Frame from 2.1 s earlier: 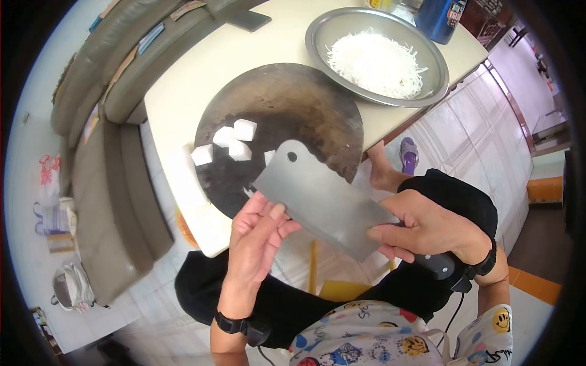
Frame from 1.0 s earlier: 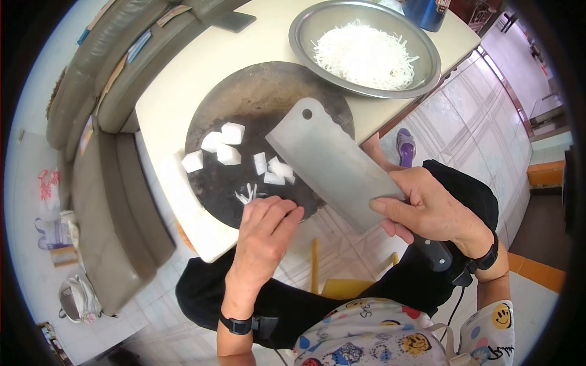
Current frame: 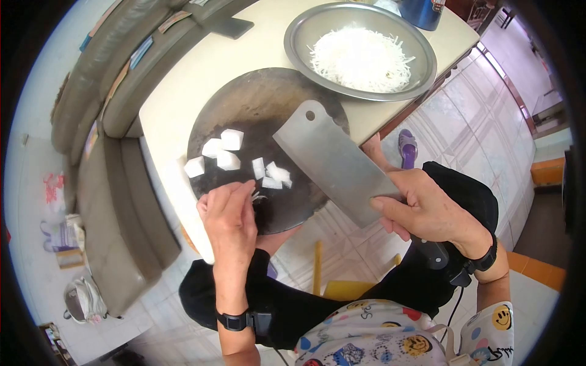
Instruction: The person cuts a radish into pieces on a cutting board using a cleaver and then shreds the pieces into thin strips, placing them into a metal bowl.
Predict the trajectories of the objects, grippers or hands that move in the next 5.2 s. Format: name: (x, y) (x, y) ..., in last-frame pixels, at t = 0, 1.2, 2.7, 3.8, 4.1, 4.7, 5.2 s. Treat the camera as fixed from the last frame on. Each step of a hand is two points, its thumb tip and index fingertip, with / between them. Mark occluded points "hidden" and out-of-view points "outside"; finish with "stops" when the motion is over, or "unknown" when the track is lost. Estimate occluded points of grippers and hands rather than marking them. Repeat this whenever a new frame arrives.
steel cleaver with black handle: (344, 169) (341, 177) (310, 229) (314, 233) (307, 231) (317, 231) (306, 220)
white radish slice: (282, 175) (288, 208) hidden hidden hidden hidden hidden
left hand: (245, 194)/(251, 181) (279, 203)/(274, 189) (293, 240)/(295, 230) (293, 241)/(291, 230) (292, 241)/(291, 229) (291, 241)/(291, 226) (292, 235)/(291, 223)
right hand: (377, 203)/(379, 215) (377, 215)/(389, 222) (378, 258)/(372, 242) (376, 265)/(374, 252) (368, 262)/(365, 250) (378, 264)/(375, 250) (367, 246)/(363, 235)

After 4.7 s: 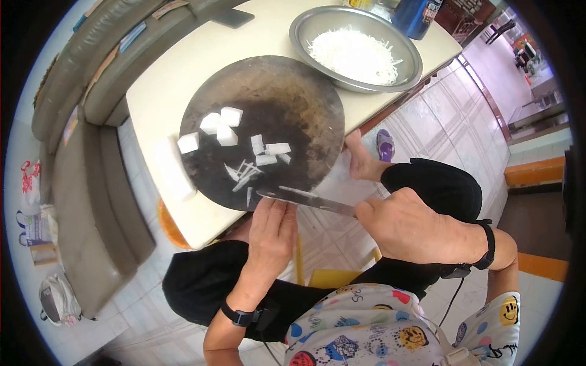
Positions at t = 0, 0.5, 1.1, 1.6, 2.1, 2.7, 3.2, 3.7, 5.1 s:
steel cleaver with black handle: (319, 202) (309, 190) (301, 178) (316, 152) (330, 141) (336, 143) (320, 183) (315, 193) (297, 187)
white radish slice: (266, 160) (266, 160) (266, 160) (266, 160) (266, 160) (278, 169) (281, 178) stops
left hand: (287, 218)/(289, 201) (288, 212)/(290, 197) (241, 183)/(243, 158) (255, 186)/(253, 166) (251, 183)/(252, 174) (272, 186)/(271, 164) (289, 201)/(288, 185) (284, 206)/(284, 196) (284, 204)/(285, 195)
right hand: (378, 232)/(376, 218) (367, 215)/(363, 204) (337, 204)/(349, 217) (346, 179)/(348, 193) (359, 174)/(362, 187) (363, 175)/(365, 187) (376, 215)/(377, 204) (380, 223)/(373, 210) (360, 221)/(354, 208)

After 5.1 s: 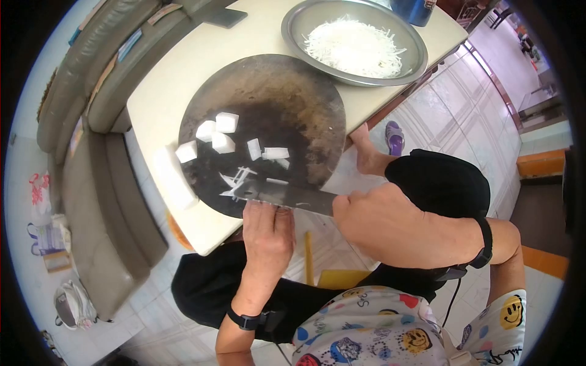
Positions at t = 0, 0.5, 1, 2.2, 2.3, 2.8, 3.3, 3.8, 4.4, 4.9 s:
steel cleaver with black handle: (295, 196) (310, 200) (311, 198) (295, 199) (292, 195) (293, 175) (304, 149) (322, 133) (329, 131) (327, 157)
white radish slice: (276, 153) (276, 153) (276, 153) (276, 153) (276, 153) (276, 153) (276, 153) (276, 153) (280, 153) (281, 188)
left hand: (284, 211)/(284, 203) (285, 212)/(284, 204) (288, 208)/(283, 196) (286, 210)/(283, 200) (283, 209)/(280, 199) (226, 187)/(221, 163) (228, 184)/(222, 168) (268, 191)/(268, 180) (263, 171)/(274, 147) (286, 211)/(276, 184)
right hand: (362, 229)/(355, 217) (380, 230)/(374, 216) (381, 227)/(380, 214) (366, 220)/(363, 212) (362, 221)/(358, 211) (338, 208)/(355, 217) (339, 184)/(345, 197) (353, 167)/(357, 180) (358, 165)/(362, 179) (364, 189)/(371, 193)

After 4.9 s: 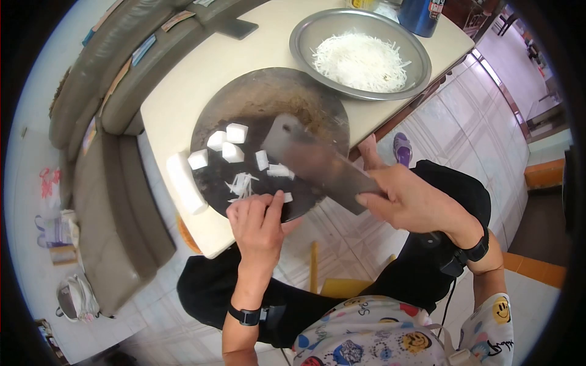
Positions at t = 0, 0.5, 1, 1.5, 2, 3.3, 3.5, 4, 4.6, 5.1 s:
steel cleaver with black handle: (328, 169) (326, 206) (330, 220) (324, 229) (307, 216) (292, 211) (297, 211) (284, 210) (301, 216) (294, 184)
white radish slice: (286, 198) (291, 204) (289, 201) (291, 199) (295, 198) (291, 200) (295, 202) (285, 199) (296, 207) hidden
left hand: (290, 219)/(281, 193) (288, 224)/(290, 208) (293, 218)/(292, 207) (288, 224)/(290, 213) (287, 223)/(288, 217) (287, 223)/(288, 217) (289, 222)/(288, 214) (287, 223)/(288, 216) (288, 222)/(288, 214) (263, 203)/(257, 192)
right hand: (362, 200)/(369, 205) (382, 240)/(386, 228) (379, 257)/(381, 248) (382, 272)/(377, 252) (364, 261)/(357, 241) (349, 251)/(347, 242) (356, 251)/(354, 240) (343, 247)/(342, 237) (360, 248)/(356, 239) (332, 219)/(344, 214)

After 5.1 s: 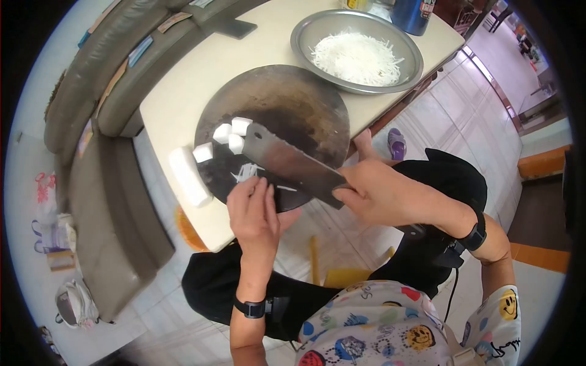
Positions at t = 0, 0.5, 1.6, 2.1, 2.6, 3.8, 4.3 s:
steel cleaver with black handle: (302, 169) (292, 161) (336, 134) (328, 167) (329, 194) (312, 190) (312, 194)
white radish slice: hidden hidden (286, 160) (290, 180) (286, 180) (294, 176) (295, 182)
left hand: (270, 190)/(265, 179) (240, 176)/(247, 160) (291, 190)/(284, 160) (299, 206)/(295, 189) (293, 205)/(293, 187) (291, 207)/(292, 192) (290, 208)/(292, 196)
right hand: (339, 201)/(350, 197) (322, 184)/(324, 195) (353, 158)/(352, 167) (365, 195)/(371, 197) (381, 227)/(382, 216) (367, 228)/(363, 217) (370, 231)/(366, 219)

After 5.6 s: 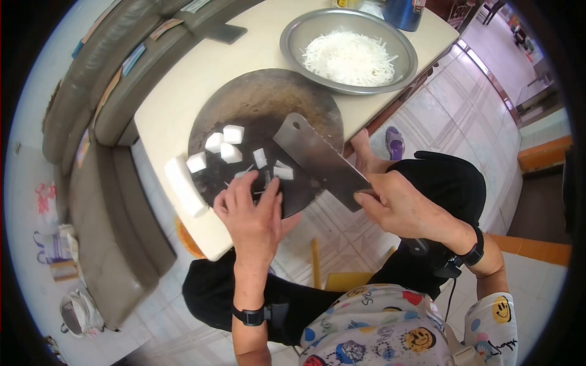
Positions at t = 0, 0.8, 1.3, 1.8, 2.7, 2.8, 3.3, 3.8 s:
steel cleaver with black handle: (325, 165) (328, 170) (319, 202) (318, 205) (317, 211) (303, 205) (312, 207) (297, 205)
white radish slice: (283, 173) (285, 182) (281, 194) (286, 191) stops
left hand: (271, 197)/(271, 184) (287, 209)/(281, 177) (296, 217)/(292, 203) (290, 217)/(292, 211) (289, 221)/(291, 211) (289, 220)/(292, 207) (292, 218)/(289, 214) (296, 220)/(292, 211)
right hand: (360, 198)/(371, 205) (364, 205)/(369, 204) (378, 229)/(378, 217) (387, 231)/(379, 216) (383, 237)/(379, 221) (372, 235)/(369, 221) (378, 233)/(372, 218) (366, 232)/(356, 222)

